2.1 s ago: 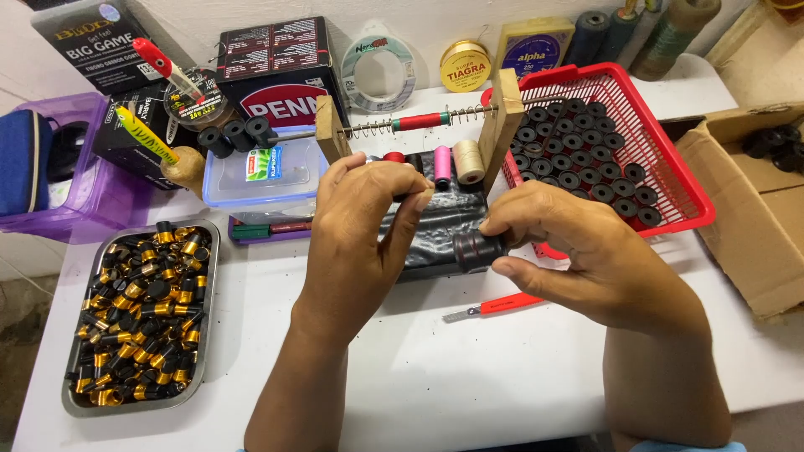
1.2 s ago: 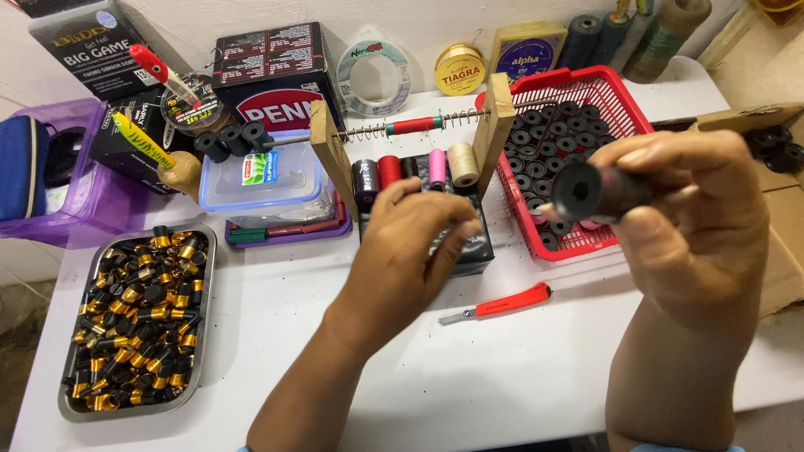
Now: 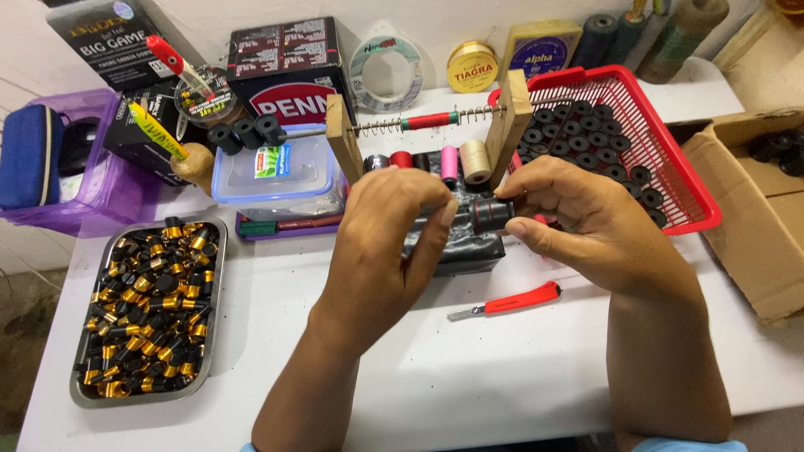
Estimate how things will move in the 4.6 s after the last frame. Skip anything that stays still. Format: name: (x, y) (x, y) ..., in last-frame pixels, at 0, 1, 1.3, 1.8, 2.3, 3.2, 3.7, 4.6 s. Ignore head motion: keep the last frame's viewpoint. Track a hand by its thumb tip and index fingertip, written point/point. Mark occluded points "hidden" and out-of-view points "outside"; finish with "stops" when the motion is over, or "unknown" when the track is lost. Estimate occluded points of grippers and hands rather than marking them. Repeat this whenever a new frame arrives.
black foam grip with red thread band: (491, 215) (511, 241) (570, 225) (591, 151) (553, 151) (493, 246) (502, 256) (594, 189)
left hand: (446, 209)/(445, 212) (452, 192)/(452, 193) (469, 205)/(467, 207) (503, 286)/(507, 252) (484, 284)/(482, 284) (432, 201)/(435, 202) (440, 195)/(443, 197) (479, 251)/(483, 243)
right hand: (513, 231)/(501, 198) (535, 267)/(522, 235) (582, 257)/(608, 199) (610, 179)/(618, 131) (571, 169)/(572, 135) (513, 278)/(497, 228) (526, 282)/(505, 246) (627, 223)/(630, 169)

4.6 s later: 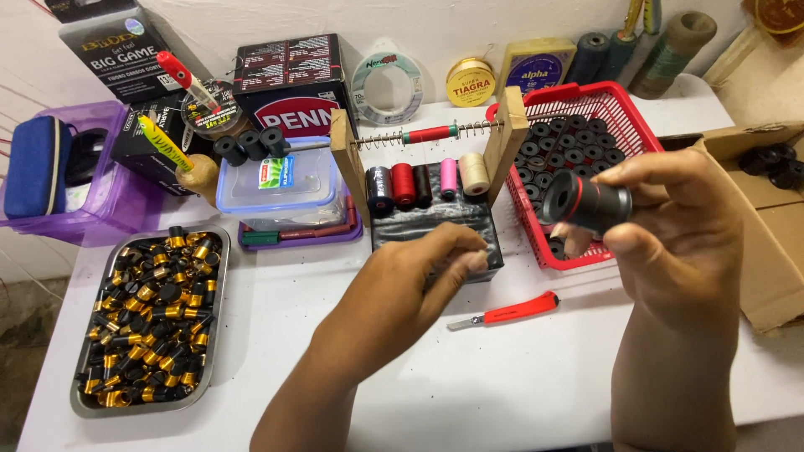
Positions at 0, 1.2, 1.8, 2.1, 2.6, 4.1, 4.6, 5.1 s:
black foam grip with red thread band: (587, 202) (477, 226) (479, 225) (479, 229) (483, 245) (531, 173) (479, 210) (463, 236)
left hand: (477, 262)/(481, 253) (423, 223)/(421, 225) (441, 218)/(438, 215) (441, 217)/(438, 214) (443, 215)/(440, 213) (461, 290)/(462, 291) (429, 257)/(432, 255) (408, 200)/(409, 202)
right hand: (618, 236)/(620, 184) (498, 249)/(490, 210) (499, 252)/(484, 221) (498, 252)/(483, 224) (505, 270)/(493, 255) (550, 187)/(548, 160) (495, 223)/(489, 197) (481, 256)/(468, 221)

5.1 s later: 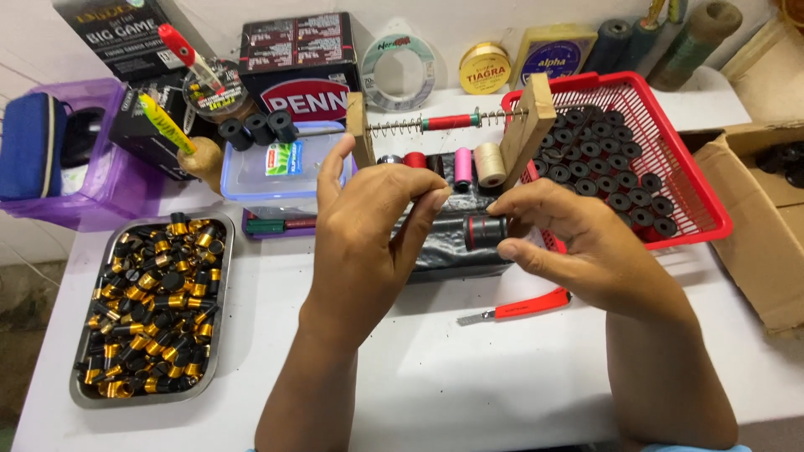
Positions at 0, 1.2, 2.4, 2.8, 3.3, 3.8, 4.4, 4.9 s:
black foam grip with red thread band: (486, 231) (492, 236) (609, 207) (570, 177) (510, 204) (489, 216) (488, 240) (564, 203)
left hand: (439, 192)/(438, 195) (457, 187)/(451, 189) (512, 255)/(510, 235) (502, 274)/(501, 273) (469, 253)/(467, 260) (457, 201)/(450, 209) (453, 187)/(446, 190) (484, 206)/(479, 206)
right hand: (505, 253)/(492, 216) (512, 259)/(505, 232) (645, 235)/(644, 191) (596, 186)/(590, 165) (527, 215)/(521, 191) (509, 232)/(501, 204) (512, 262)/(498, 226) (587, 225)/(593, 188)

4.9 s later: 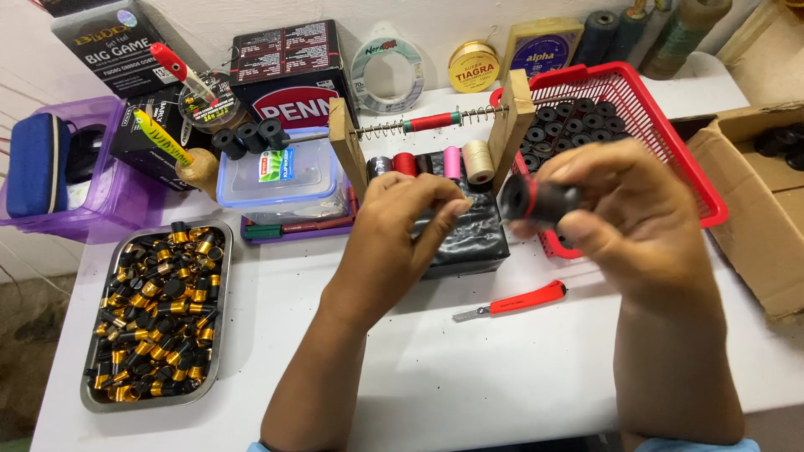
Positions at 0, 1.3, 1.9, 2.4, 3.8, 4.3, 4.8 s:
black foam grip with red thread band: (539, 201) (472, 237) (493, 248) (572, 220) (513, 198) (488, 231) (494, 253)
left hand: (463, 207)/(460, 207) (430, 207)/(427, 203) (445, 203)/(442, 202) (477, 250)/(474, 174) (453, 271)/(456, 270) (434, 230)/(434, 232) (443, 198)/(440, 201)
right hand: (563, 222)/(567, 185) (493, 259)/(480, 225) (515, 279)/(506, 237) (602, 253)/(614, 196) (531, 214)/(522, 181) (509, 256)/(493, 228) (520, 279)/(504, 257)

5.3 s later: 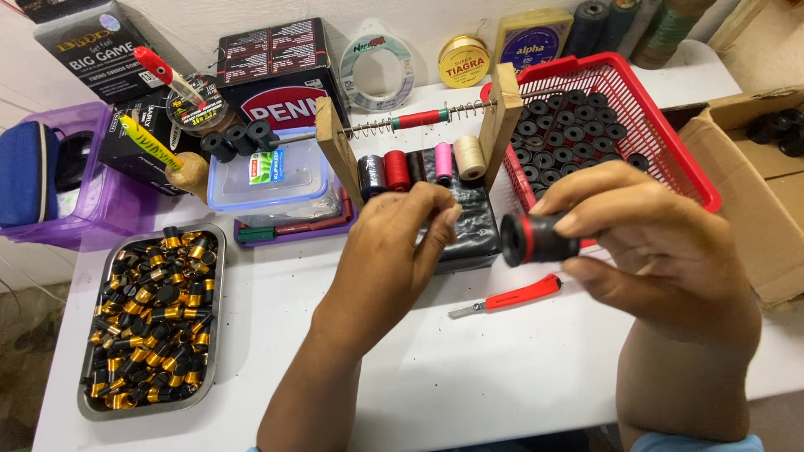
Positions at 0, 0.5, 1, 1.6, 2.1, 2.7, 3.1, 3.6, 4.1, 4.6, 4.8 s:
black foam grip with red thread band: (539, 239) (544, 156) (477, 202) (466, 248) (479, 254) (574, 182) (552, 153) (517, 171) (471, 218) (466, 242) (472, 245)
left hand: (454, 216)/(450, 218) (469, 276)/(464, 269) (424, 243)/(421, 246) (425, 201)/(423, 203) (433, 202)/(430, 202) (479, 261)/(482, 219) (474, 291)/(480, 267) (453, 281)/(455, 278) (414, 233)/(414, 233) (419, 201)/(417, 200) (427, 199)/(424, 197)
right hand: (569, 271)/(569, 228) (571, 161)/(570, 139) (494, 214)/(485, 191) (483, 276)/(472, 238) (501, 286)/(493, 250) (604, 211)/(615, 161) (579, 168)/(582, 134) (538, 184)/(536, 153) (494, 239)/(481, 205) (489, 268)/(470, 236) (497, 274)/(479, 247)

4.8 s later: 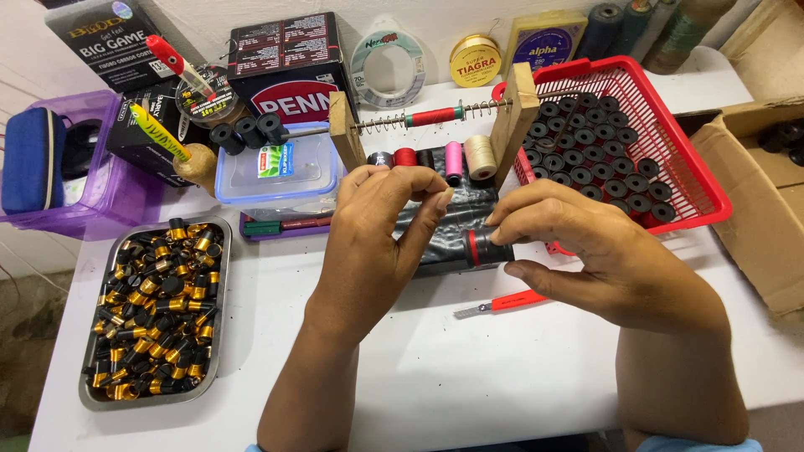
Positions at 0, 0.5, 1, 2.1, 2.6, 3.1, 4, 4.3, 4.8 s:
black foam grip with red thread band: (489, 246) (526, 245) (557, 155) (491, 241) (537, 224) (567, 161) (484, 215) (482, 219) (487, 243)
left hand: (445, 198)/(442, 196) (465, 207)/(461, 203) (491, 268)/(489, 253) (461, 211)/(458, 207) (474, 215)/(471, 213) (487, 260)/(491, 249) (454, 230)/(454, 229) (444, 206)/(444, 204) (447, 199)/(444, 200)
right hand: (513, 276)/(496, 248) (554, 277)/(543, 234) (580, 163)/(578, 136) (513, 268)/(500, 227) (568, 245)/(556, 203) (597, 162)/(589, 138) (501, 236)/(492, 206) (503, 242)/(490, 207) (507, 270)/(493, 236)

